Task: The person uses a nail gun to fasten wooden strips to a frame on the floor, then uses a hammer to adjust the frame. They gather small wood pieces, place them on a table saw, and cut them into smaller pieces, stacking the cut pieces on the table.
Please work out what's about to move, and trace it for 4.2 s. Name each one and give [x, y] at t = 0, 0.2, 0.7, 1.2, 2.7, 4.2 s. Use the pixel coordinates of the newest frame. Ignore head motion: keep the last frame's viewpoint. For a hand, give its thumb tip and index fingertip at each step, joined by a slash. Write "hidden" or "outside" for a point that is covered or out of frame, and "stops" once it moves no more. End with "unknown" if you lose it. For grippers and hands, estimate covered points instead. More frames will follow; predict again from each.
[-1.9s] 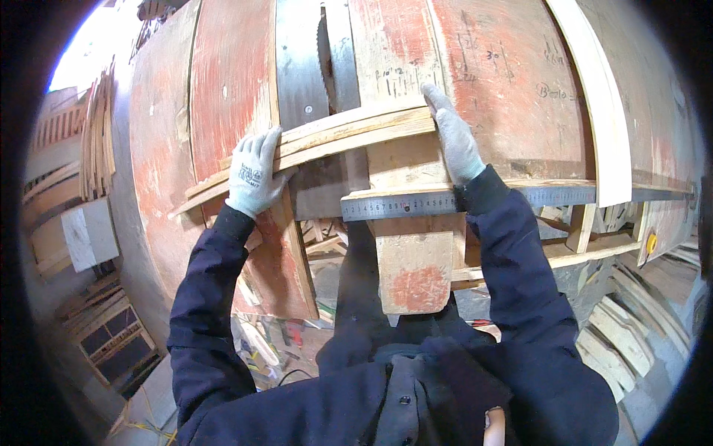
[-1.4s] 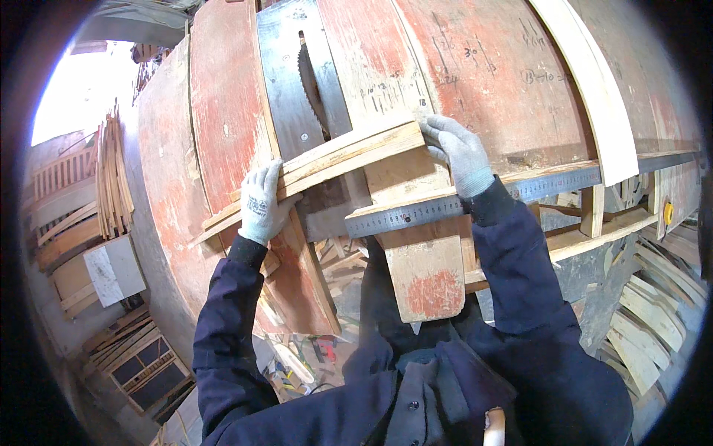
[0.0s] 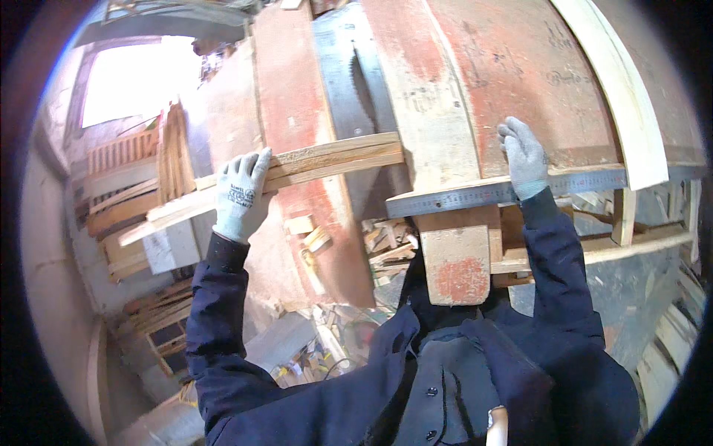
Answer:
bundle of long wooden strips: [273, 173] [177, 192] [181, 185] [181, 180] [350, 165] [354, 165]
left hand: [272, 191]/[270, 150] [209, 194]/[211, 153] [220, 175]/[221, 155] [218, 176]/[222, 153] [420, 286]/[423, 279] [332, 184]/[326, 155]
right hand: [508, 138]/[507, 120] [499, 135]/[498, 122] [501, 134]/[495, 121] [500, 133]/[495, 121] [467, 155]/[452, 114] [467, 158]/[457, 117]

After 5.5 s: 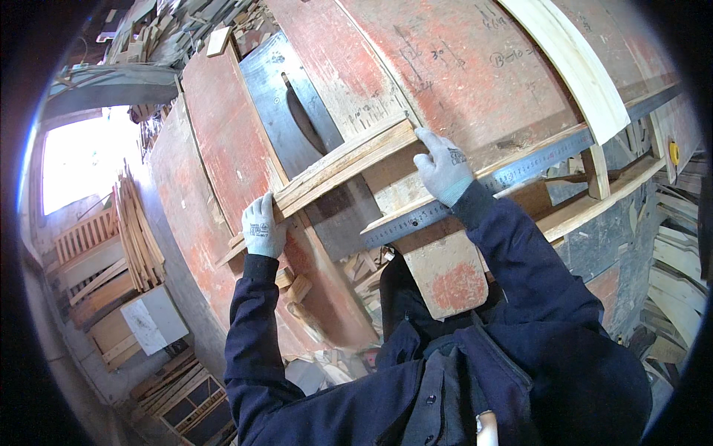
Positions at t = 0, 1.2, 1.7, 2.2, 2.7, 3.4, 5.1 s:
bundle of long wooden strips: [315, 181] [303, 176] [292, 168] [258, 167] [273, 236] [271, 237] [266, 217]
bunch of three short wooden slats: hidden hidden hidden [357, 54] [450, 54] stops
brownish wooden strip: hidden hidden hidden hidden [274, 283] [354, 279] hidden
left hand: [285, 219]/[269, 191] [280, 210]/[266, 179] [276, 196]/[264, 167] [266, 173]/[251, 153] [305, 259]/[282, 238] [291, 277]/[267, 266] [259, 233]/[243, 210]
right hand: [420, 155]/[419, 128] [382, 145]/[365, 107] [391, 137]/[369, 100] [387, 68]/[392, 39] [402, 195]/[385, 164] [378, 263]/[358, 236] [371, 221]/[371, 206]

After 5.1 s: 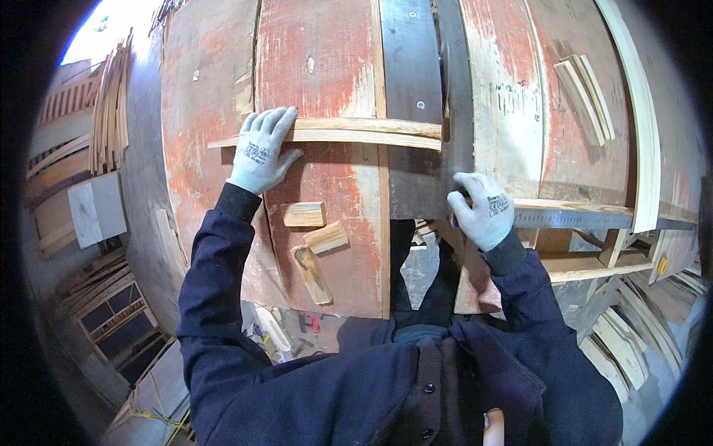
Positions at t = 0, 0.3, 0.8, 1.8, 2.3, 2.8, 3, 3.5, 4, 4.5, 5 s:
bundle of long wooden strips: [329, 130] [333, 127] [418, 129] [448, 117] [453, 111] [456, 104] [437, 102] [413, 101] [376, 46] [373, 133] [403, 160]
pair of short wooden slats: hidden hidden hidden hidden hidden hidden hidden hidden [474, 65] [594, 58] [597, 75]
left hand: [296, 145]/[295, 108] [287, 142]/[298, 111] [364, 144]/[383, 110] [376, 129]/[388, 96] [376, 122]/[391, 90] [380, 116]/[391, 82] [387, 116]/[396, 82] [378, 115]/[381, 82] [366, 66]/[365, 41] [354, 147]/[359, 117] [382, 174]/[389, 136]
right hand: [456, 194]/[461, 179] [455, 192]/[460, 177] [510, 170]/[520, 153] [525, 153]/[529, 136] [521, 152]/[529, 135] [522, 142]/[539, 121] [506, 124]/[523, 91] [495, 126]/[507, 95] [493, 90]/[509, 68] [604, 85]/[616, 86] [525, 172]/[530, 150]

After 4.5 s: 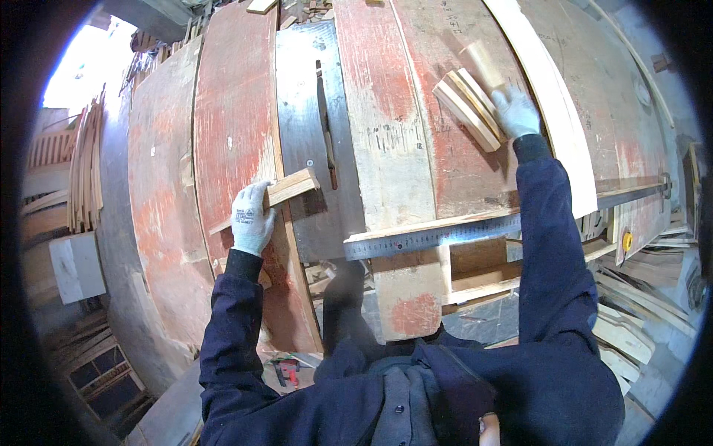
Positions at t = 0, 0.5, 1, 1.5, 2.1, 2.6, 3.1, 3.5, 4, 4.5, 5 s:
bundle of long wooden strips: [276, 193] [302, 209] [231, 234] [346, 209] [351, 186] [351, 164] [352, 159] [342, 159] [317, 145] [278, 207] [287, 216]
pair of short wooden slats: [483, 67] [487, 84] [487, 84] [487, 84] [487, 84] [487, 84] [487, 84] [487, 84] [487, 84] [487, 84] [475, 76]
single short wooden slat: hidden hidden hidden hidden hidden hidden hidden hidden [364, 139] [496, 63] [489, 66]
left hand: [270, 207]/[268, 181] [293, 226]/[289, 194] [232, 262]/[214, 243] [314, 230]/[303, 199] [298, 211]/[289, 185] [296, 188]/[289, 161] [296, 182]/[289, 156] [298, 179]/[290, 155] [296, 162]/[287, 140] [277, 224]/[260, 209] [287, 232]/[267, 220]
right hand: [497, 89]/[514, 85] [416, 199]/[420, 177] [383, 212]/[384, 194] [397, 198]/[404, 184] [429, 187]/[426, 170] [426, 178]/[425, 155] [423, 171]/[425, 151] [399, 163]/[399, 132] [396, 147]/[401, 120] [508, 87]/[514, 83] [473, 86]/[495, 68]

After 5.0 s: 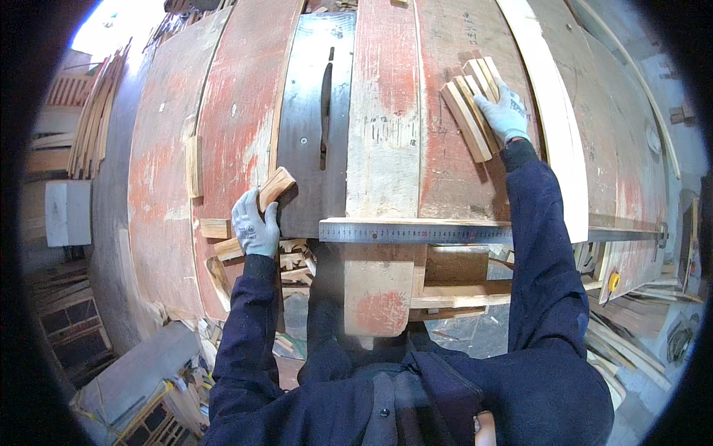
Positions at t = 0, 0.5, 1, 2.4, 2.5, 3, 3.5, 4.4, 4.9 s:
bundle of long wooden strips: [274, 188] [271, 186] [450, 154] outside outside [313, 438] [312, 371] [213, 272] [217, 281]
bunch of three short wooden slats: [469, 117] [437, 170] [455, 162] outside outside outside hidden hidden hidden
pair of short wooden slats: [480, 86] [440, 135] [452, 124] outside outside outside hidden hidden hidden
single short wooden slat: [496, 78] [453, 123] [464, 114] outside outside outside hidden hidden hidden
left hand: [272, 205]/[254, 189] [275, 196]/[255, 185] [452, 168]/[436, 168] outside outside [325, 444]/[309, 445] [315, 380]/[313, 369] [218, 277]/[218, 272] [220, 289]/[220, 281]
right hand: [478, 96]/[503, 83] [439, 154]/[468, 124] [470, 132]/[471, 130] outside outside [313, 430]/[315, 427] [306, 361]/[305, 357] [206, 189]/[218, 157] [194, 180]/[203, 146]

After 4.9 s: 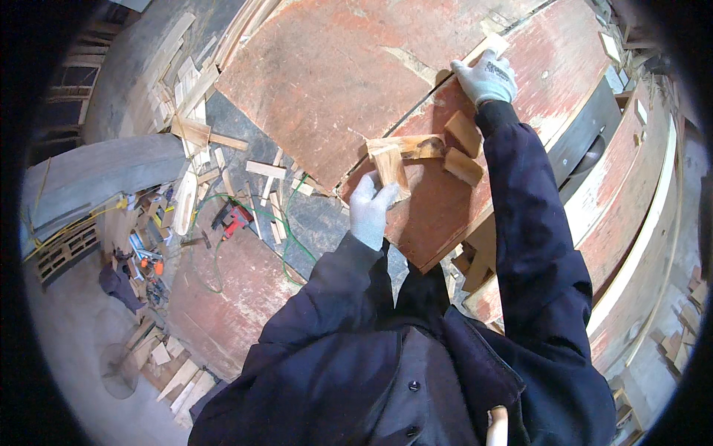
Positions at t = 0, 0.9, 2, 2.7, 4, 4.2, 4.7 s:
bundle of long wooden strips: [390, 172] [366, 181] [377, 200] [398, 290] [381, 331] [382, 326] [396, 321]
rectangular wooden block: [481, 56] [378, 177] [391, 215] [409, 308] [382, 339] [383, 334] [395, 329]
left hand: [392, 184]/[389, 173] [372, 189]/[371, 170] [369, 209]/[366, 190] [410, 303]/[409, 283] [384, 344]/[381, 326] [385, 340]/[382, 323] [396, 337]/[393, 319]
right hand: [456, 62]/[490, 52] [395, 211]/[397, 170] [387, 255]/[394, 211] [423, 320]/[421, 292] [383, 345]/[387, 327] [384, 337]/[389, 320] [398, 332]/[400, 311]

